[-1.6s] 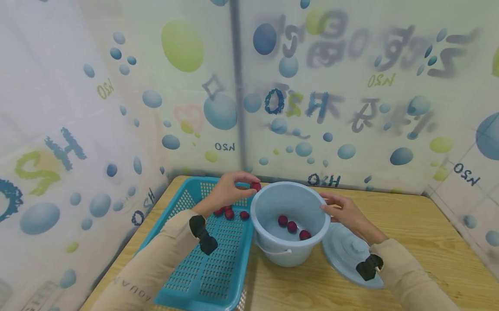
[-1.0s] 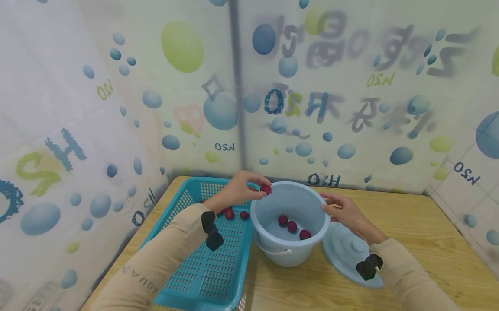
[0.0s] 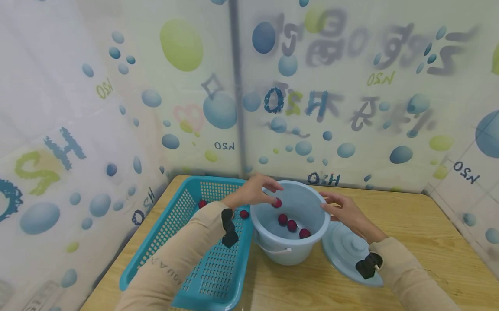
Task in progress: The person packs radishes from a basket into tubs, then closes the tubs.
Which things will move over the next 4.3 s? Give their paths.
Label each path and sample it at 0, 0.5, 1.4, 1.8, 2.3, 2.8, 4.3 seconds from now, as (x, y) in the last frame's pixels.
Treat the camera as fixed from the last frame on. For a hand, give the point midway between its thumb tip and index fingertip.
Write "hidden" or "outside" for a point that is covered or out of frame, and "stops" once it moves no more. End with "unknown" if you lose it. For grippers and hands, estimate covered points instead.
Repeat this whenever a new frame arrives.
small red radish: (277, 203) (285, 230) stops
left hand: (276, 196) (274, 192) (244, 189) (235, 196) (229, 204) (226, 210) (226, 216)

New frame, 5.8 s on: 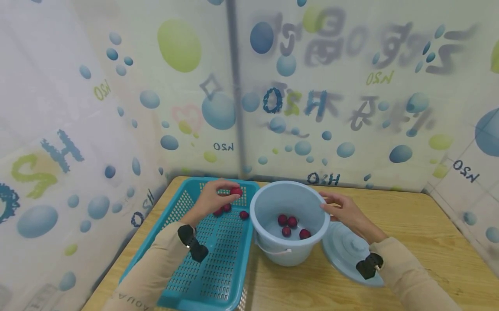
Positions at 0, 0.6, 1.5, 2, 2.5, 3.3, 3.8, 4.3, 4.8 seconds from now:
small red radish: (235, 191) (255, 190) (278, 197) (278, 225) hidden hidden hidden hidden hidden
left hand: (235, 191) (254, 189) (279, 197) (273, 193) (249, 186) (237, 202) (239, 211) (242, 214) (240, 215)

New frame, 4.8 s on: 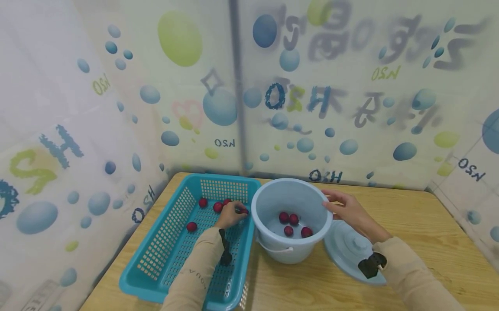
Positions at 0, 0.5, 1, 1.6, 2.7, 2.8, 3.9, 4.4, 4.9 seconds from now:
small red radish: (244, 212) (242, 211) (237, 206) (231, 199) (249, 181) (253, 182) (279, 193) (283, 201) (272, 229)
left hand: (241, 212) (240, 211) (235, 206) (229, 199) (247, 181) (251, 181) (279, 195) stops

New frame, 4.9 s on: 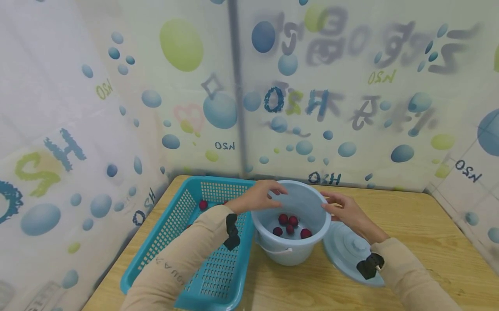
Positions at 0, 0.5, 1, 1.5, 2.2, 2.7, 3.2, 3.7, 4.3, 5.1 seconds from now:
small red radish: (219, 211) (219, 211) (219, 211) (219, 211) (219, 211) (217, 210) (217, 212) (217, 206) (225, 199) (237, 187)
left hand: (281, 199) (262, 189) (236, 192) (224, 198) (216, 209) (214, 210) (215, 212) (215, 207) (222, 199) (235, 187)

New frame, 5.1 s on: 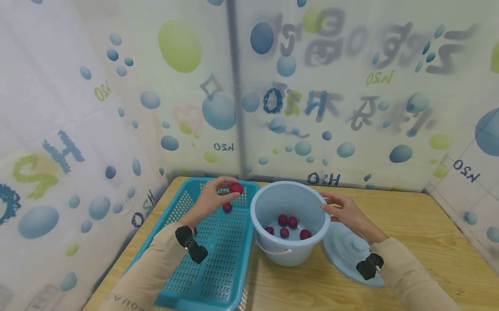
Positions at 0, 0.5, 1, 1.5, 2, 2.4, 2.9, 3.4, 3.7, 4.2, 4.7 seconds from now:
small red radish: (236, 188) (253, 189) (265, 192) (272, 193) (274, 198) hidden hidden hidden hidden hidden hidden
left hand: (234, 188) (252, 189) (264, 191) (272, 194) (275, 198) (277, 195) (269, 190) (249, 186) (237, 190) (227, 195) (223, 204)

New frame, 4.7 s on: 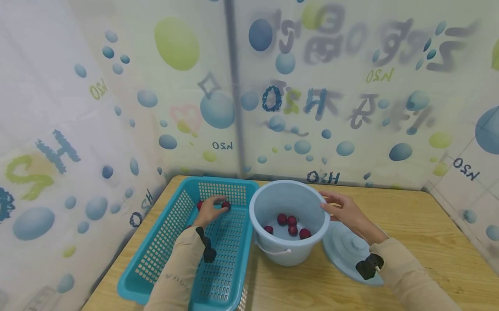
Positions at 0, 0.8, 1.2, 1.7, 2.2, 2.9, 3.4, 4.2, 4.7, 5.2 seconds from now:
small red radish: (225, 206) (225, 206) (225, 210) (224, 211) (221, 209) (227, 200) (231, 193) (250, 188) (267, 194) (277, 200)
left hand: (222, 204) (224, 205) (224, 209) (223, 212) (220, 209) (226, 201) (230, 194) (249, 190) (266, 195) (277, 201)

